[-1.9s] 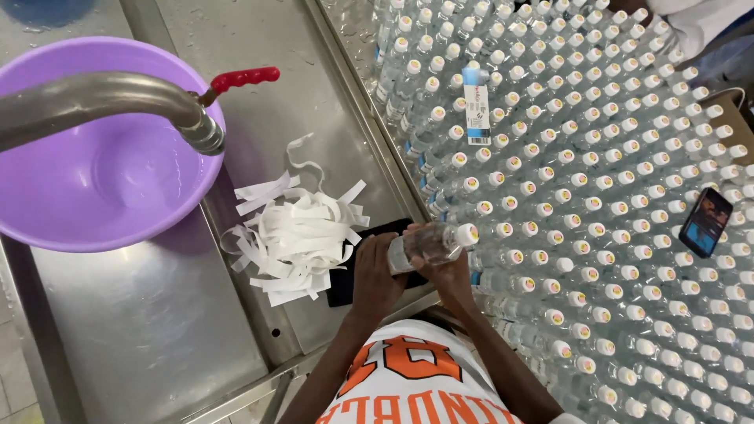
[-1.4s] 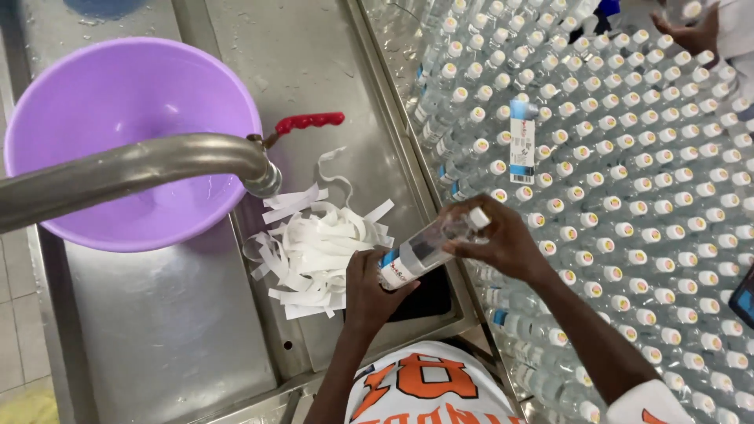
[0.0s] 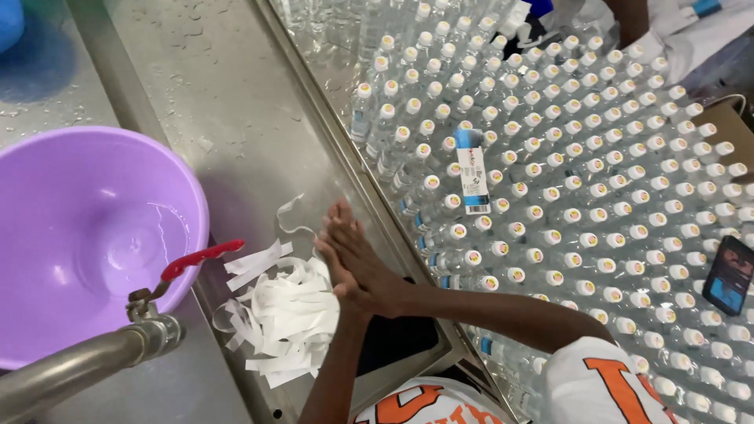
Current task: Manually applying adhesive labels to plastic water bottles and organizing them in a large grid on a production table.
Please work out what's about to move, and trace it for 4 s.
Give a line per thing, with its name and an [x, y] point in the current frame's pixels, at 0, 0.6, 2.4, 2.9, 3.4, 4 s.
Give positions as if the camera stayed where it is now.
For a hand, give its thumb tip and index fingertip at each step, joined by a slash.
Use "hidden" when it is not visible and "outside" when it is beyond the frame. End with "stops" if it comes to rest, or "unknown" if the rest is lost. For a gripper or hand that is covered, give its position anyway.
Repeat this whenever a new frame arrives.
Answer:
blue and white label with white backing: hidden hidden [331, 273] [326, 266] [315, 320] [308, 346]
left hand: [323, 270]/[318, 217] [399, 255]/[371, 226] [319, 270]/[325, 270] [313, 261]/[317, 262] [304, 319]/[308, 311] [298, 348]/[305, 337]
right hand: [338, 254]/[327, 214] [447, 242]/[437, 225] unknown

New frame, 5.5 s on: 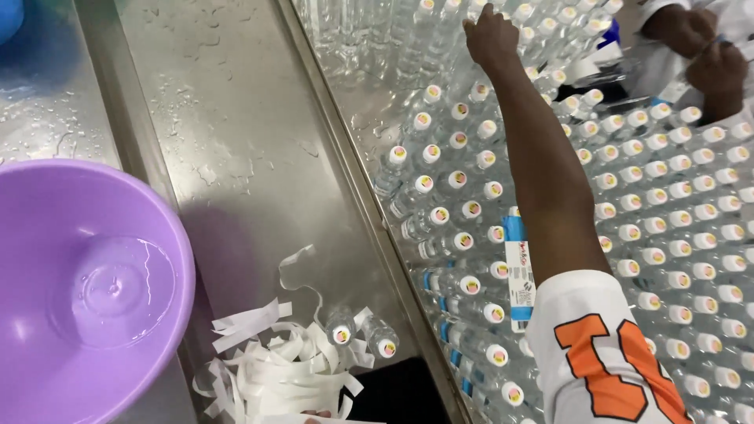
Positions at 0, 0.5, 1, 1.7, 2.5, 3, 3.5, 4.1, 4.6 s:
clear water bottle with white cap: hidden hidden [327, 77] [332, 300] [332, 294] stops
clear water bottle with white cap: hidden hidden [363, 114] hidden hidden [396, 341] [400, 341] [404, 341] outside
right hand: [467, 18]/[486, 16] outside outside [332, 300]/[335, 282] outside outside [393, 344]/[401, 305] [401, 333]/[431, 299] outside/[400, 420]

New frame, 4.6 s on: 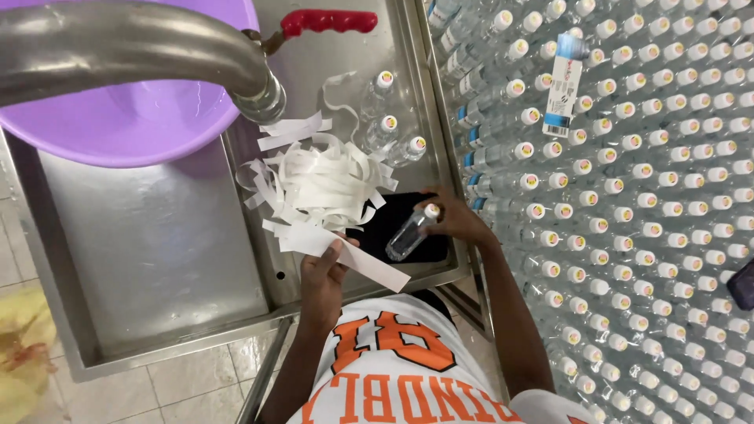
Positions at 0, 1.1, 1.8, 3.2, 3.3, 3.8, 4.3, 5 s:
clear water bottle with white cap: [412, 232] [400, 228] [383, 224] hidden hidden [435, 165] stops
blue and white label with white backing: [348, 256] [330, 245] [323, 238] [545, 96] stops
black cloth: [395, 228] [395, 228] [395, 228] [395, 228] [395, 228] [399, 232] [417, 249] [316, 291]
left hand: [336, 240]/[345, 235] [322, 228]/[326, 223] [322, 232]/[318, 224] [506, 84]/[514, 67] [466, 134]/[470, 125] [389, 242]/[397, 200] [421, 267]/[417, 223] [298, 295]/[285, 286]
right hand: [418, 239]/[419, 210] [390, 226]/[413, 200] [373, 227]/[393, 197] [410, 231]/[414, 201] [412, 232]/[414, 207] [417, 249]/[416, 206] [429, 255]/[431, 241] [322, 349]/[305, 288]

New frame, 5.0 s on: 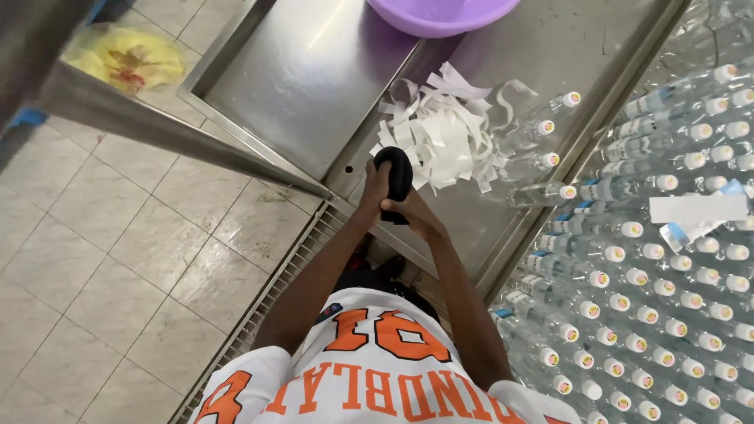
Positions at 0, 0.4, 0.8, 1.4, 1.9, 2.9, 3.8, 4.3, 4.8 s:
black cloth: [395, 179] [375, 174] [320, 127] [338, 152] [344, 154] [327, 117] [348, 167] [342, 143] [351, 153]
left hand: [396, 156]/[380, 154] [305, 211]/[322, 207] [293, 99]/[336, 70] [362, 130]/[351, 136] [355, 137]/[351, 141] [346, 68]/[358, 54] [362, 140]/[366, 149] [351, 102]/[354, 103] [268, 99]/[260, 72]
right hand: [373, 206]/[389, 170] [375, 174]/[358, 168] [333, 121]/[308, 120] [322, 155]/[329, 156] [327, 158]/[343, 155] [323, 109]/[319, 111] [333, 161]/[337, 177] [321, 142]/[341, 129] [339, 145]/[352, 133]

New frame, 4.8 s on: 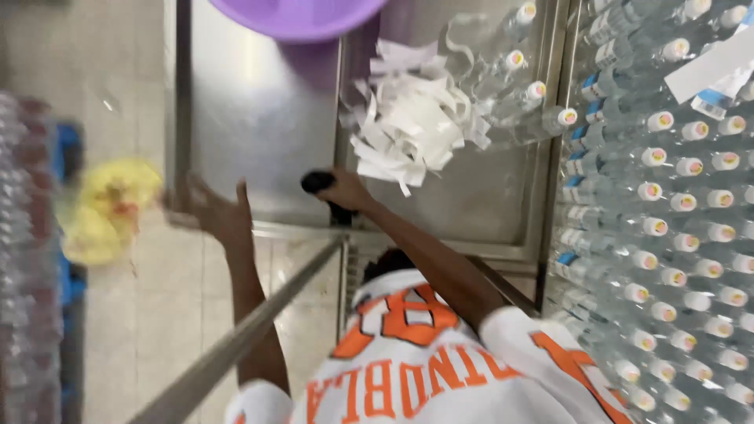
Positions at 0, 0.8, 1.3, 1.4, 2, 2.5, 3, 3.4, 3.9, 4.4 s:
black cloth: [326, 191] [451, 214] [512, 225] [510, 218] [547, 262] [546, 242] [509, 239] [524, 207] [461, 221] [511, 195]
left hand: [225, 192]/[203, 174] [424, 209]/[433, 197] [496, 211]/[519, 223] [499, 220]/[514, 205] [539, 249]/[549, 225] [507, 224]/[529, 206] [497, 201]/[508, 197] [449, 209]/[481, 212] [452, 191]/[477, 184] [443, 169]/[463, 165]
right hand: [311, 195]/[316, 176] [460, 249]/[442, 219] [514, 215]/[512, 218] [515, 221]/[527, 199] [568, 278]/[583, 219] [543, 260]/[571, 240] [546, 249]/[558, 241] [504, 274]/[507, 262] [496, 257]/[504, 242] [452, 239]/[458, 224]

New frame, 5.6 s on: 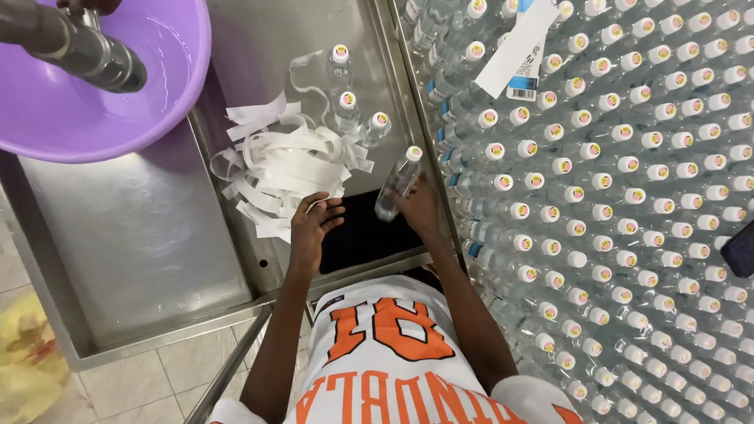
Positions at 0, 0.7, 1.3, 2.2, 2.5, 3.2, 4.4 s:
clear water bottle with white cap: [398, 185] [378, 230] stops
blue and white label with white backing: [516, 47] [516, 47] [516, 47] [370, 167] [391, 209] [397, 232] [374, 212]
left hand: [323, 203]/[328, 193] [304, 222]/[308, 161] [292, 182]/[305, 131] [393, 221]/[391, 184] [361, 209]/[368, 187] [382, 217]/[383, 208] [332, 190]/[339, 174]
right hand: [384, 189]/[405, 173] [388, 193]/[379, 147] [415, 145]/[418, 116] [393, 195]/[392, 184] [376, 222]/[383, 198] [383, 235]/[393, 219] [421, 224]/[417, 224]

